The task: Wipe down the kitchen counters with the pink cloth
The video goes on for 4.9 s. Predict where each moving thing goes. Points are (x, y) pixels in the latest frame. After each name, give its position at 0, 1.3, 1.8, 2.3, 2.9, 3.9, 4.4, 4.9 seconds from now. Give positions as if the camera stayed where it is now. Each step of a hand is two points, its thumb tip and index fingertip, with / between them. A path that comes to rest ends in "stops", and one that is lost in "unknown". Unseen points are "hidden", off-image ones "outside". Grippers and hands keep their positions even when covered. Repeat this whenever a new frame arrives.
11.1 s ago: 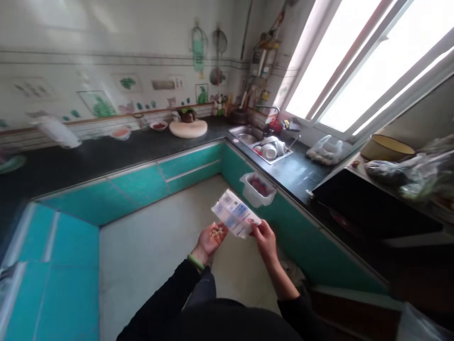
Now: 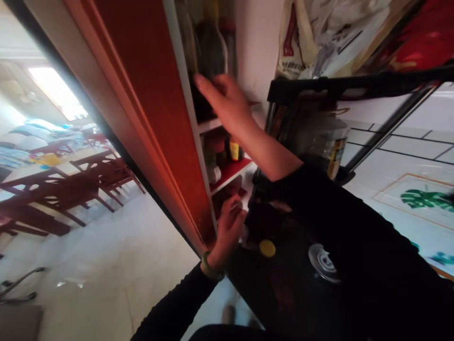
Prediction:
jar with yellow lid: (267, 250) (267, 250) (267, 250) (267, 250) (267, 250) (267, 250) (267, 250) (278, 242)
dark oil bottle with black cap: hidden hidden (295, 127) outside (239, 5) (242, 64) stops
left hand: (244, 209)/(239, 196) (259, 245)/(252, 228) (284, 196)/(258, 163) (244, 140)/(226, 96) (237, 152)/(230, 106) (242, 152)/(234, 111) (269, 246)/(268, 229) (262, 240)/(261, 232)
right hand: (210, 80)/(215, 90) (279, 234)/(283, 228) (271, 170)/(275, 153) (232, 42)/(239, 36) (225, 54)/(236, 51) (256, 146)/(260, 120) (268, 270)/(278, 257) (272, 248)/(273, 241)

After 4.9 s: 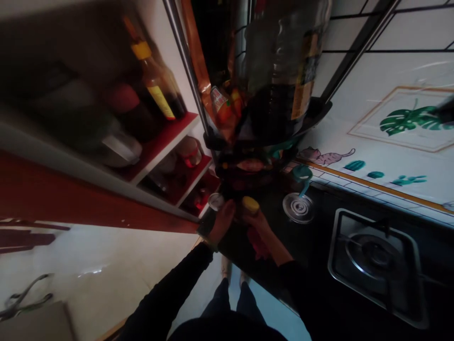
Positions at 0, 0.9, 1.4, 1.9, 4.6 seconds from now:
pink cloth: (258, 244) (258, 244) hidden hidden (225, 209)
jar with yellow lid: (249, 207) (225, 213) (174, 182) (170, 174) (169, 169)
small white seasoning cup: (216, 202) (216, 202) hidden hidden (210, 209)
left hand: (233, 209)/(232, 200) (232, 224)/(217, 199) (197, 210)/(178, 196) (190, 202)/(175, 191) (210, 220)/(213, 222)
right hand: (243, 215)/(246, 205) (225, 226)/(231, 202) (175, 193)/(182, 173) (178, 187)/(181, 173) (228, 208)/(224, 207)

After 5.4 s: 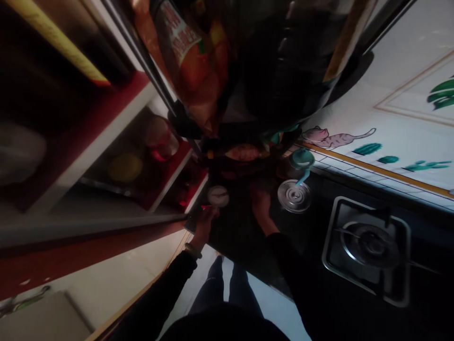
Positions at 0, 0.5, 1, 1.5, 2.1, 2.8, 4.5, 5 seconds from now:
pink cloth: (256, 199) (272, 229) (260, 235) (220, 212) (213, 196) (210, 216) (208, 190) (192, 233)
small white seasoning cup: (218, 197) (244, 193) stops
small red sachet: (206, 208) (206, 208) (206, 208) (206, 208) (206, 208) (205, 223) (191, 235) hidden
left hand: (215, 207)/(217, 211) (241, 202)/(240, 208) (214, 223)/(218, 229) (204, 237)/(210, 240) (201, 234)/(210, 240) (202, 230)/(213, 232) (193, 226)/(201, 224) unknown
right hand: (255, 199)/(248, 197) (271, 232)/(270, 223) (256, 237)/(257, 225) (221, 215)/(220, 202) (213, 198)/(208, 195) (213, 219)/(208, 215) (208, 193)/(205, 187) (194, 235)/(189, 229)

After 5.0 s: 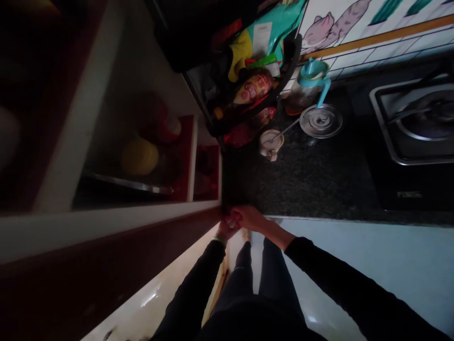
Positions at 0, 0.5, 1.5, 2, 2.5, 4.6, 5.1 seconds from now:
pink cloth: (236, 215) (232, 219) (229, 197) (268, 190) (251, 236) hidden hidden
right hand: (240, 215)/(232, 213) (237, 217)/(228, 212) (230, 200)/(221, 194) (263, 198)/(254, 192) (251, 239)/(246, 223) unknown

